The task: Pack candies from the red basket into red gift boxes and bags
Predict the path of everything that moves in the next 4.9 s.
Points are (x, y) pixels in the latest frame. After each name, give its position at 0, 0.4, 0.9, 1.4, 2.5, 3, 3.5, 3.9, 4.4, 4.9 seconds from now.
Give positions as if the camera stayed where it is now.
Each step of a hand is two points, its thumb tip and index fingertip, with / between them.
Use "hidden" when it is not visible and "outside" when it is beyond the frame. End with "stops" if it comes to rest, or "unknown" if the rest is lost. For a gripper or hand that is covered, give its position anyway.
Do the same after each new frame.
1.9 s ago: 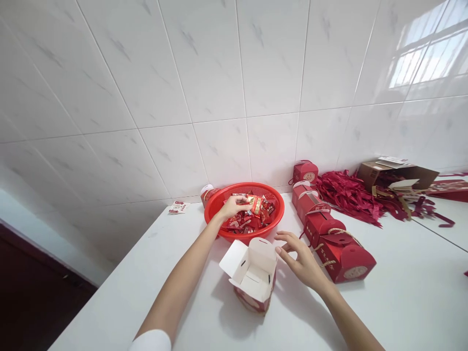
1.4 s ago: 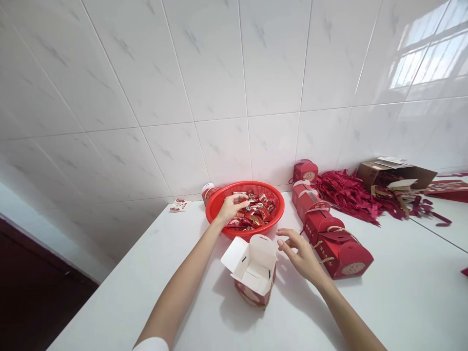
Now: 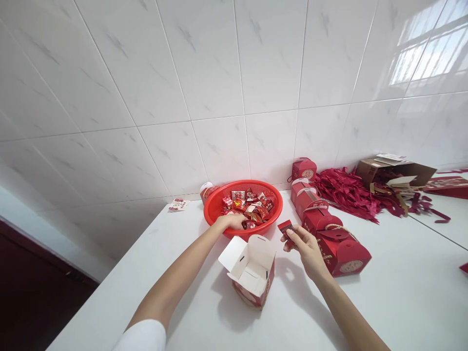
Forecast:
left hand: (243, 233)/(247, 229) (249, 232)/(252, 233) (254, 224)/(256, 219) (256, 207)/(249, 212) (248, 209)/(242, 213) (250, 226)/(249, 224) (241, 234)/(250, 231) (242, 235)/(247, 235) (254, 213)/(255, 216) (252, 223)/(257, 205)

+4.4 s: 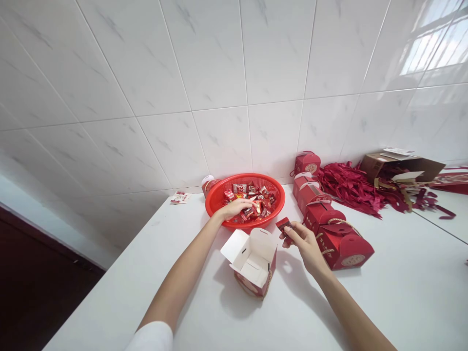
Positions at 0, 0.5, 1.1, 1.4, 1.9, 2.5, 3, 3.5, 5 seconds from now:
dark red wrapped candy: (284, 225) (283, 226) (288, 236) (290, 236) (288, 236) (287, 238) (287, 237) (287, 237) (279, 218)
red and black wrapped candy: hidden hidden (284, 225) (284, 225) (284, 225) (283, 225) (283, 225) (282, 225) (263, 226)
red and white wrapped candy: hidden hidden hidden hidden hidden hidden hidden (250, 197) (246, 234)
left hand: (255, 206)/(257, 210) (253, 216)/(259, 199) (254, 213)/(254, 212) (250, 216)/(254, 212) (246, 216)/(253, 210) (250, 208)/(259, 204) (253, 218)/(257, 209) (254, 203)/(254, 198) (251, 215)/(255, 214)
right hand: (284, 226)/(281, 231) (284, 227)/(282, 232) (286, 227)/(283, 228) (286, 227)/(284, 229) (285, 230)/(283, 230) (282, 227)/(281, 230) (283, 227)/(282, 230) (284, 226)/(282, 229) (269, 219)/(271, 215)

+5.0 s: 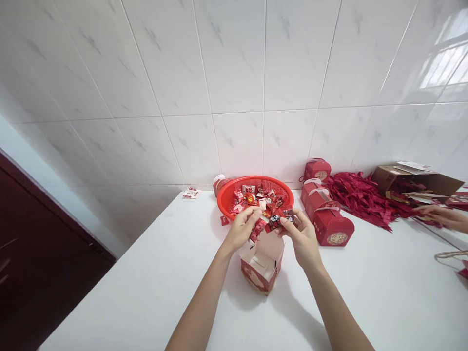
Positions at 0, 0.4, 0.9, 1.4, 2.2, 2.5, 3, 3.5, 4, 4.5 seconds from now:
dark red wrapped candy: (290, 216) (288, 219) (286, 225) (295, 219) stops
red and black wrapped candy: (273, 223) (274, 228) (270, 243) (271, 258) stops
red and white wrapped candy: (257, 229) (254, 226) (261, 247) (256, 260) stops
left hand: (264, 212)/(266, 212) (262, 228)/(258, 212) (263, 240)/(261, 235) (246, 213)/(247, 210) (255, 211)/(260, 201) (261, 208)/(262, 201) (254, 205)/(260, 193) (247, 205)/(254, 201) (247, 201)/(252, 201) (246, 216)/(246, 211)
right hand: (281, 216)/(282, 214) (281, 222)/(283, 220) (277, 226)/(280, 222) (291, 221)/(290, 222) stops

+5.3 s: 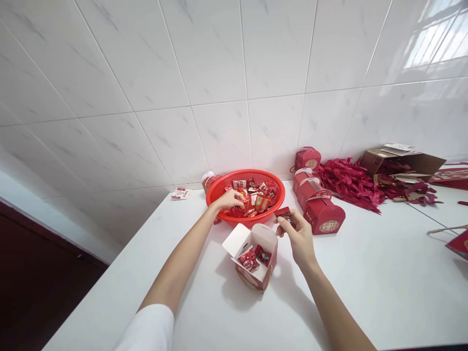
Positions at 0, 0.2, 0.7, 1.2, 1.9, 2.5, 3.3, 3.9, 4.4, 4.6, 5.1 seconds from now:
red gift box with rope handle: (254, 258) (254, 258) (254, 258) (254, 258) (254, 258) (254, 258) (255, 268) (256, 271) (256, 270) (255, 273) (255, 278)
dark red wrapped candy: (284, 214) (284, 215) (283, 215) (279, 224) (279, 224) (278, 225) (283, 224) (277, 233) (276, 223) (278, 214) hidden
red snack packet with gold print: hidden (239, 205) (240, 205) (242, 228) (251, 243) (263, 261) (258, 269) hidden hidden hidden hidden
left hand: (245, 208)/(242, 205) (245, 200)/(243, 198) (246, 201)/(245, 197) (252, 227)/(253, 220) (255, 246)/(257, 241) (255, 273)/(251, 276) (235, 247)/(228, 246) (253, 286)/(249, 265) (252, 265)/(247, 250) (251, 265)/(255, 250) (249, 269)/(256, 254)
right hand: (279, 216)/(279, 218) (279, 216)/(279, 218) (277, 218)/(279, 220) (265, 229)/(270, 222) (268, 228)/(270, 225) (267, 228)/(272, 226) (272, 234)/(274, 224) (262, 247)/(266, 231) (274, 225)/(275, 223) (278, 216)/(282, 214) (265, 213)/(269, 204)

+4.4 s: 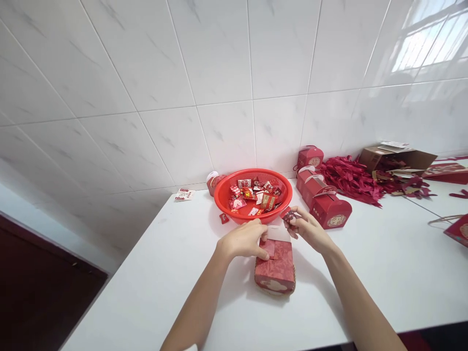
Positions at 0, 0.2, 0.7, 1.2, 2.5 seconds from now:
red gift box with rope handle: (275, 263) (275, 266) (275, 271) (276, 269) (365, 304)
left hand: (269, 259)/(263, 244) (268, 259)/(270, 245) (266, 264)/(271, 248) (269, 267)/(270, 253) (275, 274)/(271, 262)
right hand: (289, 219)/(289, 217) (292, 210)/(294, 209) (280, 208)/(281, 200) (299, 266)/(296, 259) (363, 253)/(355, 237)

